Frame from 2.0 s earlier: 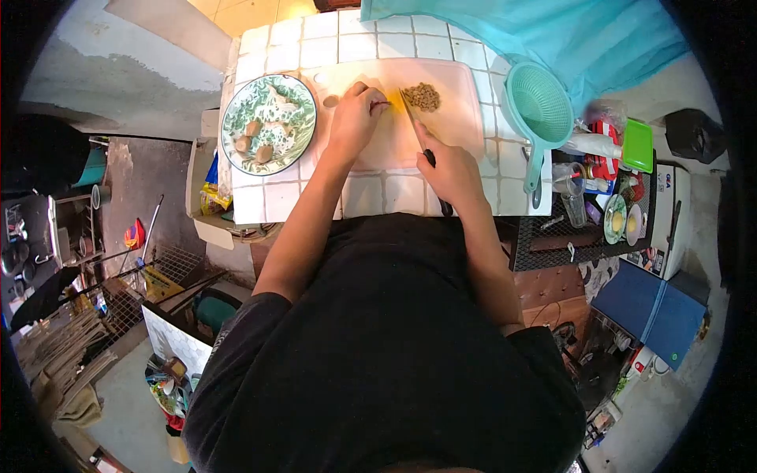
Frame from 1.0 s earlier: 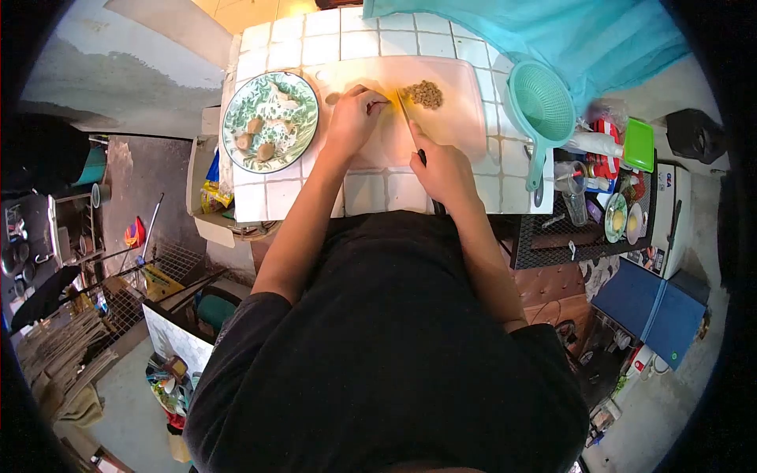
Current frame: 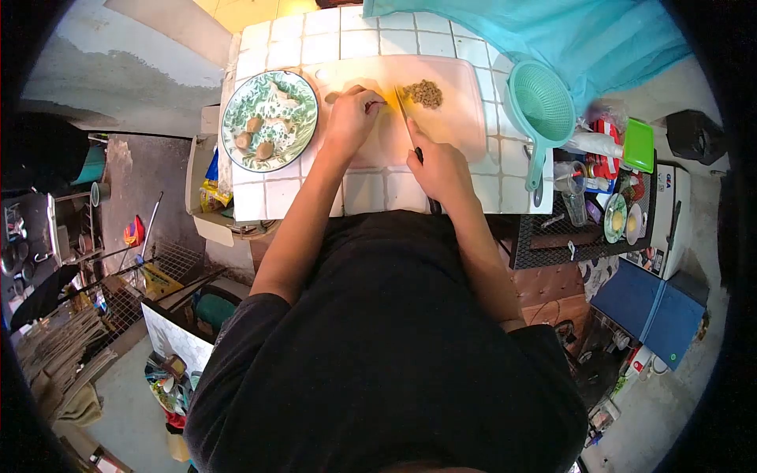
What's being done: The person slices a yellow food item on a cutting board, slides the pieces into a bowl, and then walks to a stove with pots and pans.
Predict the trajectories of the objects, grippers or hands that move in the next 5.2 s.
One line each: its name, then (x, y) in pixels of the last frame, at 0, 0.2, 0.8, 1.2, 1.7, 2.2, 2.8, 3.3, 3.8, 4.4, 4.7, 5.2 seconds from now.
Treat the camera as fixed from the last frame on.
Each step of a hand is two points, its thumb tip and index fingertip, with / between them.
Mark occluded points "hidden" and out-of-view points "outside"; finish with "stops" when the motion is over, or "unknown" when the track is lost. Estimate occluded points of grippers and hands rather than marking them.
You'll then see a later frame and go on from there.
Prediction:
black-handled kitchen knife: (413, 135) (407, 136) (404, 139) (410, 138) (405, 138) (404, 139) (436, 134) (466, 142) (442, 131) (430, 141) (426, 129) (457, 152)
thinly sliced turmeric piece: (380, 103) (380, 103) (379, 102) (379, 102) (378, 103) (377, 103) (402, 94) hidden hidden hidden hidden hidden
brown turmeric root chunk: (331, 98) (331, 98) (331, 98) (331, 98) (331, 98) (331, 98) (331, 98) (331, 98) (333, 93) (383, 98) (380, 104) (384, 105)
left hand: (378, 104)/(380, 99) (378, 103)/(380, 98) (377, 104)/(380, 100) (378, 104)/(379, 97) (376, 107)/(377, 99) (374, 107)/(377, 101) (395, 97)/(399, 86) (402, 92)/(408, 79) (331, 98)/(334, 88) (383, 96)/(379, 90) (375, 109)/(377, 96) (421, 105)/(414, 74)
right hand: (411, 154)/(412, 121) (406, 156)/(406, 123) (403, 160)/(402, 125) (409, 158)/(410, 123) (405, 160)/(404, 125) (406, 160)/(402, 127) (437, 152)/(438, 121) (465, 159)/(471, 132) (442, 147)/(439, 123) (429, 156)/(432, 128) (427, 142)/(424, 113) (452, 165)/(464, 134)

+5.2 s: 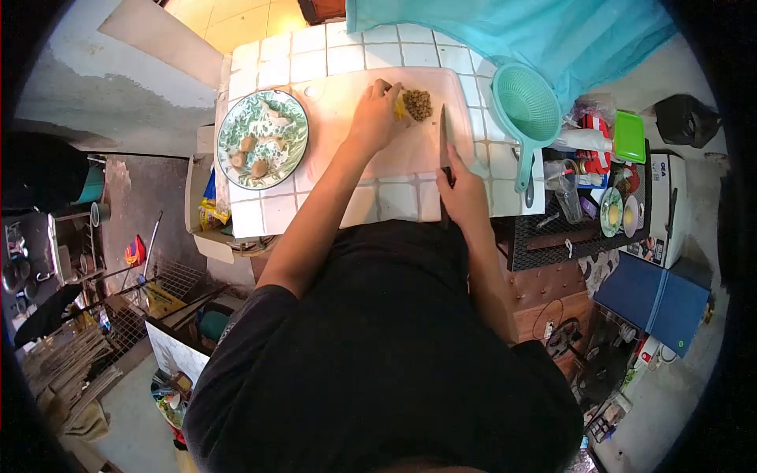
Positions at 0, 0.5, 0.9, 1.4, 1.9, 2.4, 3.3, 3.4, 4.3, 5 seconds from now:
black-handled kitchen knife: (445, 160) (438, 137) (408, 148) (395, 152) (394, 153) (399, 151) (394, 152) stops
left hand: (408, 116)/(399, 86) (358, 112)/(366, 96) (376, 128)/(378, 115) (377, 126)/(377, 115) (376, 125)/(377, 113) (372, 124)/(374, 115) stops
right hand: (440, 173)/(451, 141) (434, 152)/(443, 126) (406, 162)/(411, 129) (393, 167)/(395, 131) (393, 172)/(395, 134) (398, 167)/(398, 132) (397, 170)/(394, 135) (397, 171)/(394, 136) (394, 167)/(390, 128) (395, 162)/(389, 126)

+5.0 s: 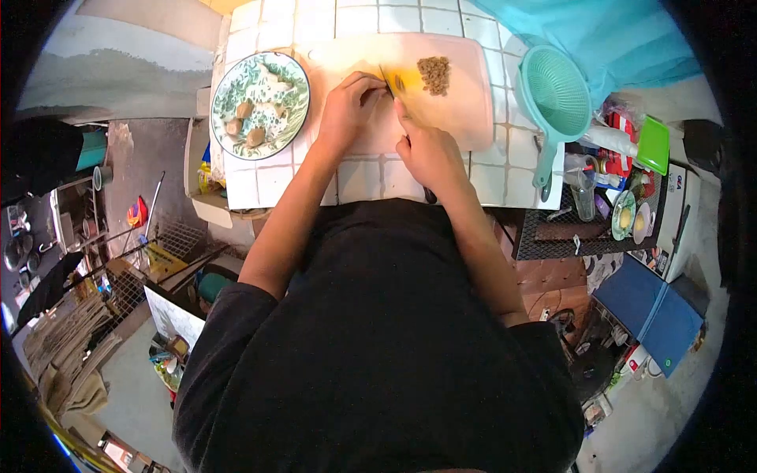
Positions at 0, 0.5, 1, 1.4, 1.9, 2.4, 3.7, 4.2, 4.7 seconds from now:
black-handled kitchen knife: (401, 122) (407, 125) (407, 130) (405, 128) (402, 125) (401, 121) (437, 146) (438, 146) (435, 132)
brown turmeric root chunk: (383, 91) (381, 88) (380, 87) (378, 88) (380, 87) (379, 87) (389, 85) (391, 88) (400, 83)
left hand: (379, 91)/(383, 84) (379, 91)/(381, 84) (374, 91)/(377, 81) (374, 92)/(377, 85) (378, 93)/(379, 85) (375, 91)/(376, 84) (384, 83)/(385, 77) (385, 90)/(384, 81) (397, 84)/(400, 80)
right hand: (404, 137)/(401, 98) (407, 142)/(405, 101) (406, 145)/(406, 102) (404, 145)/(402, 101) (402, 145)/(399, 103) (402, 140)/(394, 102) (436, 164)/(435, 124) (438, 164)/(438, 123) (433, 150)/(437, 111)

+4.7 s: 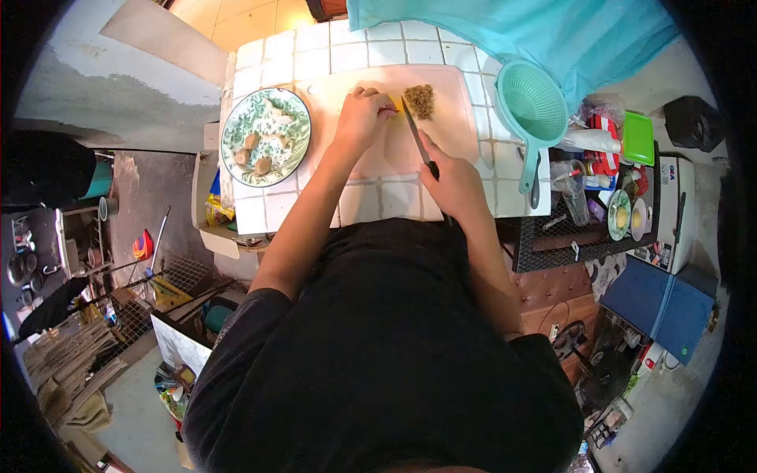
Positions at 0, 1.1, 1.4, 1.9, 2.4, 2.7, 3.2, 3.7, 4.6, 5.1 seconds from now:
black-handled kitchen knife: (423, 151) (414, 152) (414, 148) (415, 160) (420, 149) (416, 149) (415, 151) (413, 148) stops
brown turmeric root chunk: (390, 111) (385, 111) (384, 112) (374, 114) (392, 108) (389, 109) (388, 108) (386, 109) stops
left hand: (388, 113)/(390, 109) (383, 112)/(386, 108) (381, 113)/(383, 109) (363, 112)/(367, 106) (386, 111)/(388, 105) stops
right hand: (423, 168)/(425, 133) (417, 168)/(412, 136) (412, 163)/(411, 131) (417, 175)/(412, 140) (422, 165)/(421, 133) (419, 163)/(416, 132) (415, 163)/(413, 132) (414, 164)/(413, 131) (413, 164)/(412, 131) (408, 162)/(404, 128)

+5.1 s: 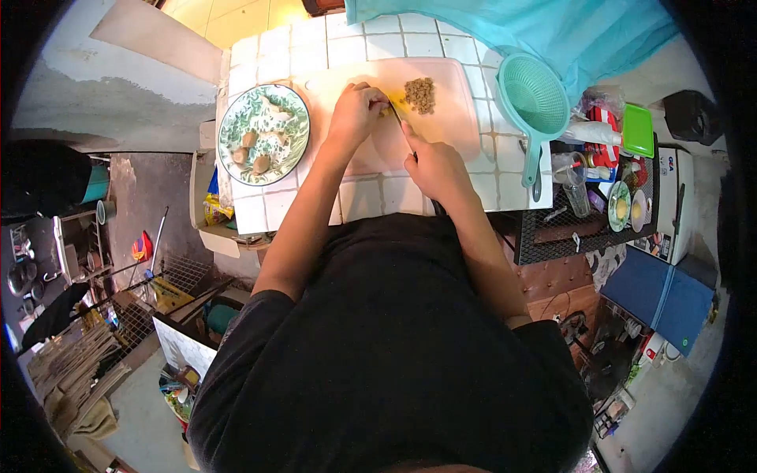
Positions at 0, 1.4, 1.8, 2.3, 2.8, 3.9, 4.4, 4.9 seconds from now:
brown turmeric root chunk: (383, 106) (383, 106) (382, 106) (381, 108) (382, 108) (376, 108) (363, 115) (381, 109)
left hand: (380, 104)/(383, 101) (384, 108)/(385, 102) (381, 109)/(384, 103) (379, 109)/(384, 103) (379, 107)/(382, 101) (373, 107)/(377, 103) (359, 118)/(360, 108) (381, 110)/(383, 106)
right hand: (410, 156)/(405, 122) (415, 159)/(413, 124) (412, 159)/(409, 128) (411, 163)/(410, 128) (407, 158)/(407, 123) (404, 158)/(401, 125) (410, 169)/(406, 133) (422, 159)/(422, 124)

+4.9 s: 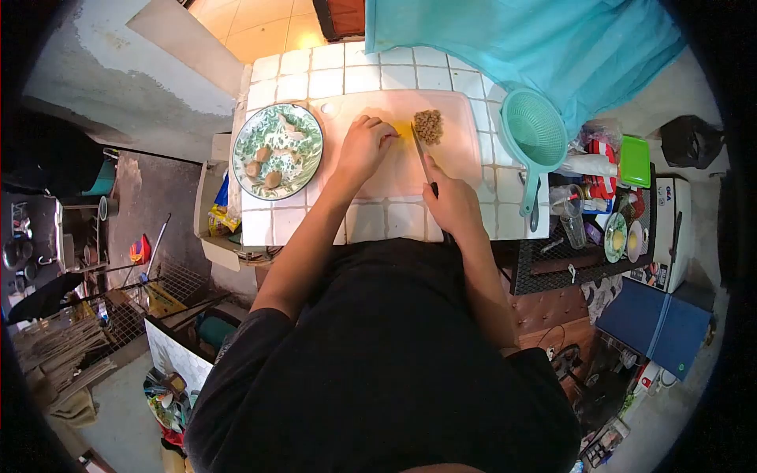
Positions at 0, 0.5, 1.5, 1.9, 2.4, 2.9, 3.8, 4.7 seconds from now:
black-handled kitchen knife: (428, 174) (420, 178) (417, 177) (415, 178) (412, 178) (413, 173) (428, 169) (416, 177)
brown turmeric root chunk: (392, 137) (394, 136) (391, 137) (391, 138) (388, 136) (389, 134) (367, 144) (389, 135)
left hand: (391, 137)/(393, 134) (394, 137)/(397, 132) (390, 138)/(393, 133) (388, 139)/(391, 133) (387, 138)/(390, 134) (390, 136)/(391, 133) (369, 149)/(364, 140) (389, 136)/(392, 132)
right hand: (427, 186)/(429, 153) (418, 189)/(418, 155) (415, 189)/(414, 155) (414, 188)/(415, 154) (410, 190)/(409, 154) (413, 182)/(414, 151) (426, 182)/(428, 152) (414, 188)/(414, 157)

